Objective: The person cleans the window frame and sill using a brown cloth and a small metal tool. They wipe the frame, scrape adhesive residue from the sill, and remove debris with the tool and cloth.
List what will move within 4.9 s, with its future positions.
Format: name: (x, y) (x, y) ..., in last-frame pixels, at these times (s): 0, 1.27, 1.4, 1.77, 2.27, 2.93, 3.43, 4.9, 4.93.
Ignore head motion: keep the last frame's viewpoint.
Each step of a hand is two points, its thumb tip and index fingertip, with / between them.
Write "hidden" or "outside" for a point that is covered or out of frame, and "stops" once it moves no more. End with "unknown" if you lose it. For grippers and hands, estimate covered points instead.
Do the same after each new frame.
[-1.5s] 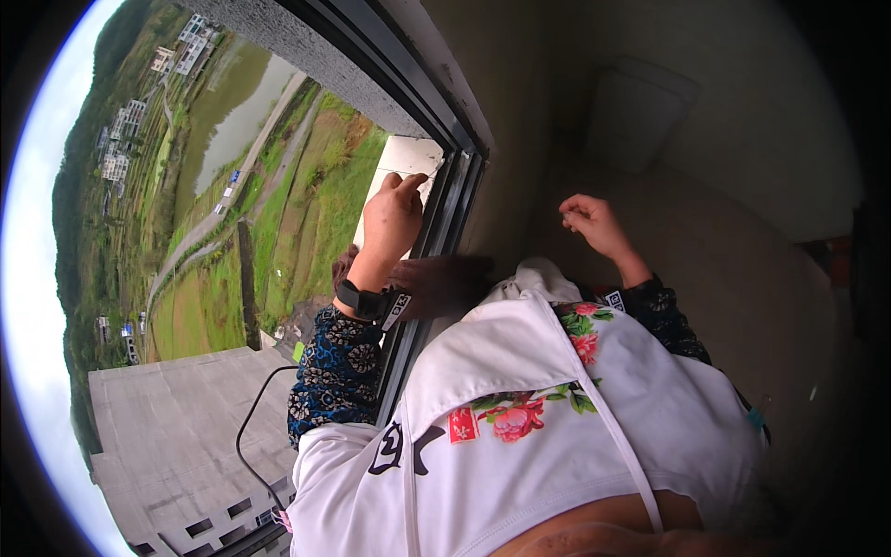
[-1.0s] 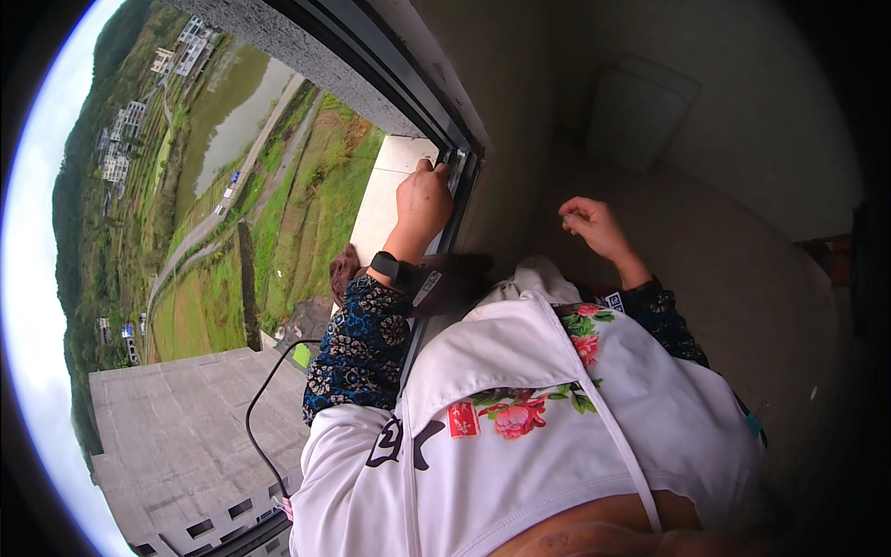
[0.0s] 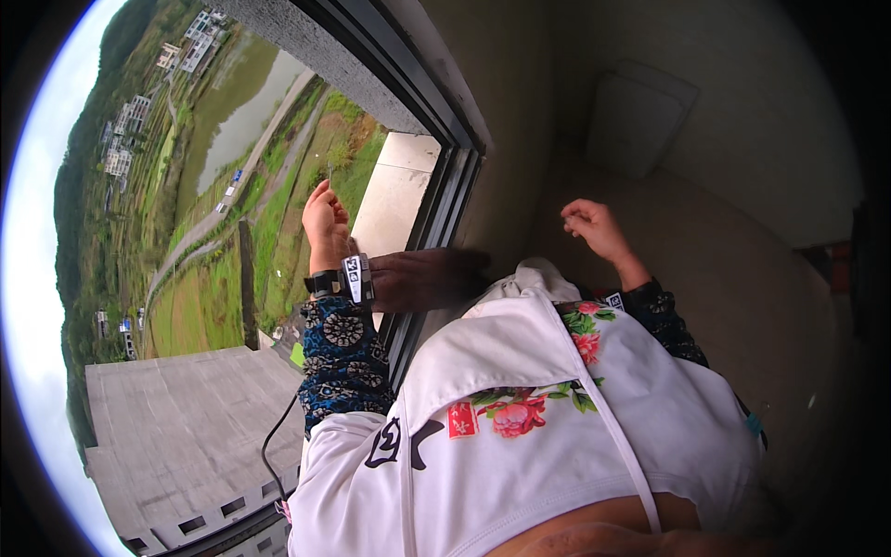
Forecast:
left hand: (341, 188)/(337, 173) (426, 179)/(435, 168) (425, 180)/(432, 169) (427, 180)/(434, 165) (380, 181)/(380, 164) (414, 194)/(425, 184) (414, 185)/(422, 170) stops

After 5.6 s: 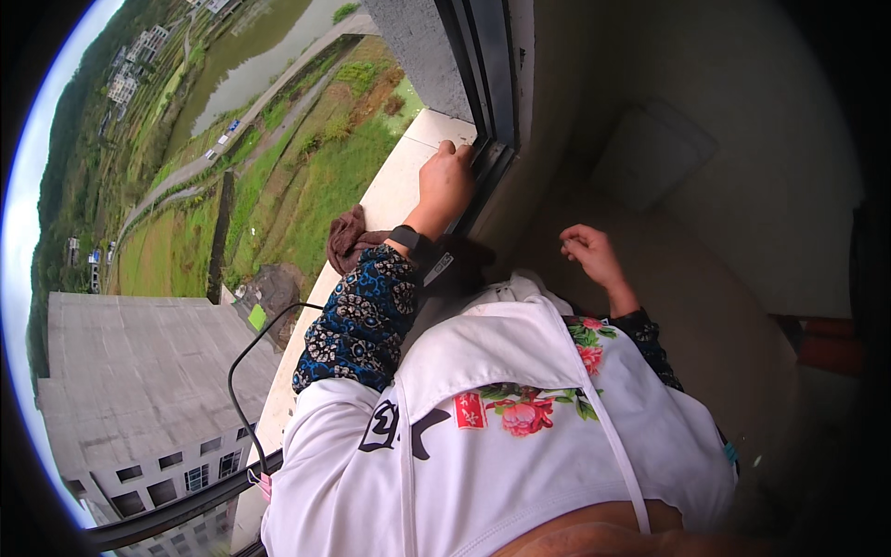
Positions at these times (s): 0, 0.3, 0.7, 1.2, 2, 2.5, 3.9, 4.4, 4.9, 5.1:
small metal scraper tool: hidden hidden hidden hidden hidden hidden (452, 274) (361, 350) stops
left hand: (464, 166)/(471, 156) (463, 169)/(469, 158) (460, 169)/(468, 155) (435, 180)/(445, 167) (472, 177)/(480, 165) (428, 156)/(433, 144) (408, 351)/(408, 345) (344, 417)/(338, 415) (355, 390)/(345, 384) (360, 386)/(348, 381)
right hand: (566, 242)/(560, 240) (565, 244)/(559, 241) (566, 243)/(561, 240) (567, 242)/(562, 241) (572, 244)/(567, 242) (573, 245)/(568, 242) (437, 294)/(428, 288) (371, 354)/(365, 350) stops

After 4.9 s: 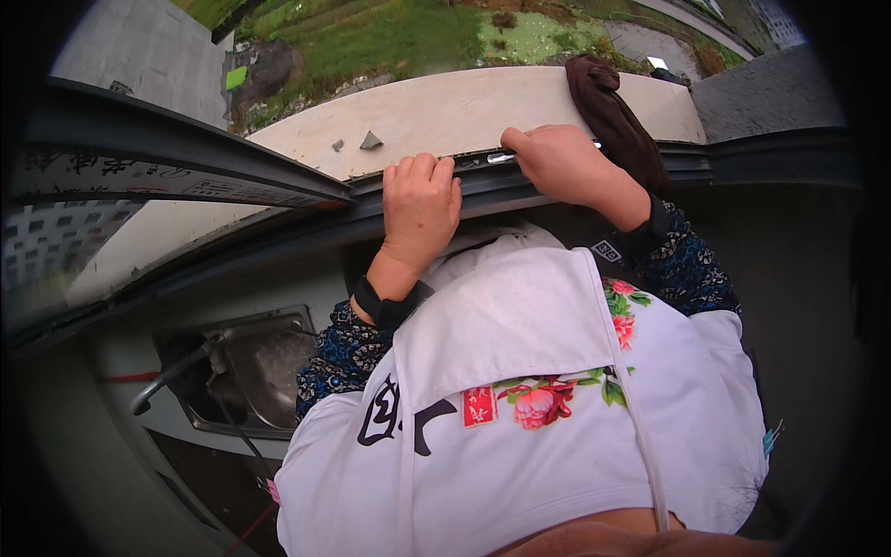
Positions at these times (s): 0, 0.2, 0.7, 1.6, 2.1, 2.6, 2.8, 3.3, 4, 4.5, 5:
brown cloth: (615, 121) (615, 121) (615, 121) (615, 121) (615, 121) (615, 121) (615, 121) (602, 114) (233, 217) (371, 205) (655, 117)
small metal scraper tool: (507, 157) (507, 157) (473, 163) hidden hidden (403, 175) (424, 171) (233, 286) (229, 241) (220, 247) (212, 257)
left hand: (453, 182)/(452, 165) (459, 182)/(457, 165) (463, 179)/(461, 167) (422, 199)/(419, 186) (417, 197)/(417, 183) (432, 169)/(433, 154) (434, 184)/(451, 176) (243, 275)/(236, 258) (236, 246)/(224, 240) (232, 251)/(220, 245) (225, 257)/(214, 248)
right hand: (524, 158)/(526, 156) (522, 157)/(519, 154) (498, 164)/(491, 160) (397, 129)/(393, 129) (351, 91)/(349, 90) (414, 176)/(414, 172) (449, 167)/(438, 151) (604, 107)/(604, 88) (228, 205)/(216, 205) (333, 177)/(305, 177) (661, 71)/(647, 55)

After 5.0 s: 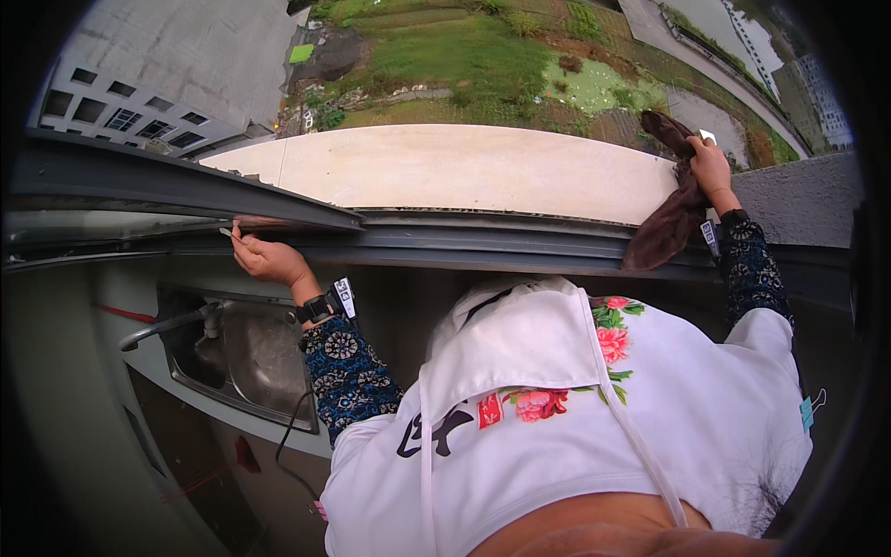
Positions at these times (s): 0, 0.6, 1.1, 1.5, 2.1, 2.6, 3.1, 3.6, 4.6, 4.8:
brown cloth: (675, 202) (446, 209) (592, 191) (689, 168) (677, 154) (602, 192) (558, 142) (416, 152) (459, 178) (500, 181)
small metal scraper tool: (230, 234) (236, 227) (224, 230) (223, 236) (221, 237) (237, 232) (289, 222) (429, 187) (336, 214) (347, 215)
left hand: (242, 238)/(234, 226) (244, 233)/(235, 222) (235, 234)/(228, 222) (232, 237)/(226, 225) (230, 238)/(225, 227) (251, 230)/(251, 213) (301, 223)/(305, 209) (420, 203)/(436, 205) (345, 221)/(357, 213) (352, 223)/(365, 216)
right hand: (695, 155)/(685, 137) (447, 148)/(430, 126) (579, 211)/(577, 197) (696, 163)/(697, 158) (743, 175)/(743, 158) (639, 186)/(650, 173) (581, 143)/(578, 141) (472, 127)/(462, 124) (397, 199)/(389, 173) (458, 203)/(463, 171)

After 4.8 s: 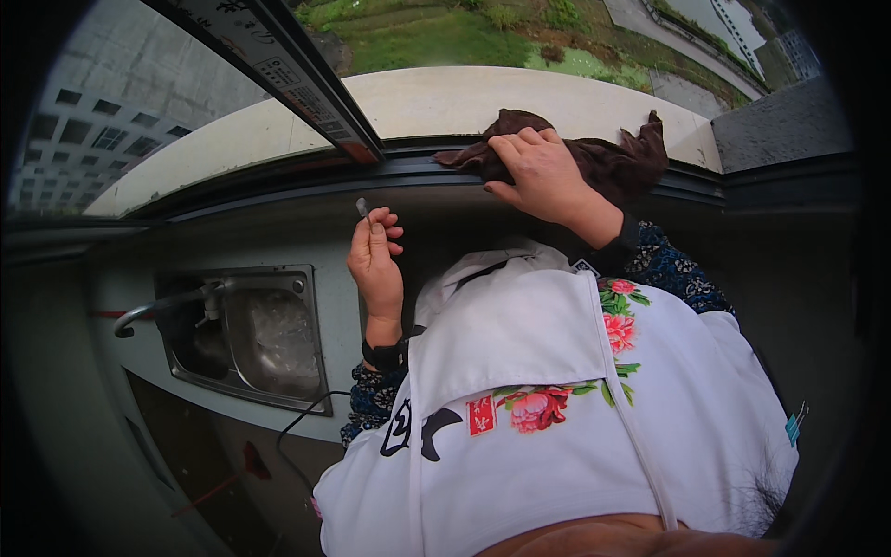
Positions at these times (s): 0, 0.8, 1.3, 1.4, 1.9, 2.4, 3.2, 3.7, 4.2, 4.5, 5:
brown cloth: (585, 160) (618, 165) (551, 167) (566, 166) (693, 179) (574, 165) (575, 180) (623, 135) (525, 114) stops
small metal scraper tool: (365, 212) (380, 190) (370, 201) (372, 202) (403, 181) (342, 206) (366, 206) (456, 200) (545, 185) (566, 159) (553, 139)
left hand: (373, 221)/(387, 210) (389, 202)/(402, 192) (384, 210)/(396, 197) (386, 213)/(398, 199) (409, 191)/(424, 181) (355, 214)/(368, 198) (377, 217)/(389, 205) (458, 204)/(465, 202) (531, 187)/(534, 183) (545, 175)/(547, 174) (516, 162)/(518, 162)
right hand: (496, 186)/(500, 148) (527, 200)/(522, 145) (423, 193)/(410, 155) (466, 185)/(462, 154) (684, 176)/(685, 166) (476, 146)/(466, 130) (589, 179)/(595, 177) (639, 126)/(626, 118) (563, 179)/(551, 158) (563, 160)/(556, 151) (560, 130)/(551, 136)

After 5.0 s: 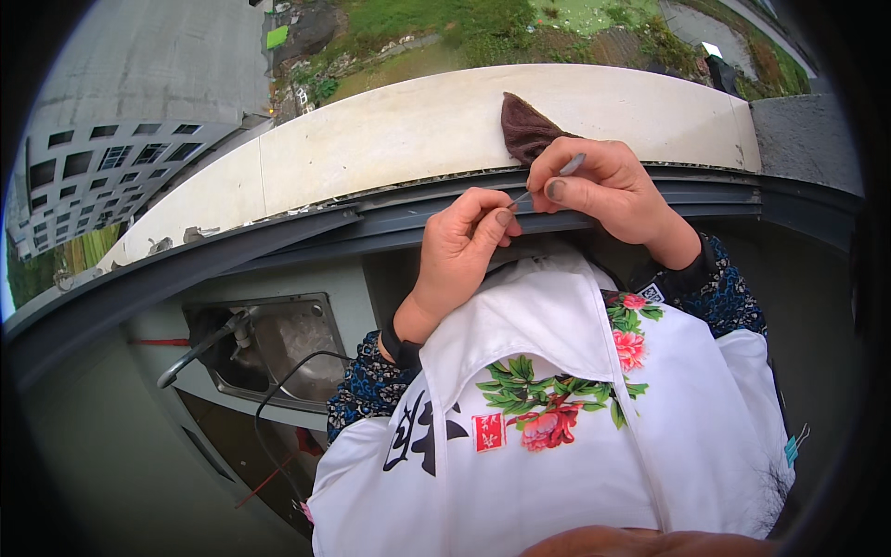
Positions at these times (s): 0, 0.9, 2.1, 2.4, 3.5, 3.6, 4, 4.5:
brown cloth: (532, 134) (532, 134) (578, 196) (571, 234) (433, 190) (422, 189) (398, 180) (395, 172)
small metal scraper tool: (550, 181) (576, 122) (555, 125) (559, 127) (415, 188) (423, 182) hidden hidden
left hand: (505, 209)/(510, 203) (575, 266)/(558, 251) (549, 239)/(548, 223) (449, 264)/(473, 242) (400, 239)/(380, 238) (424, 245)/(409, 237) (452, 245)/(435, 230) (396, 238)/(378, 217)
right hand: (556, 180)/(545, 185) (595, 124)/(572, 113) (568, 137)/(551, 127) (575, 135)/(556, 126) (463, 184)/(438, 179) (469, 182)/(452, 179) (406, 192)/(399, 188) (406, 204)/(397, 195)

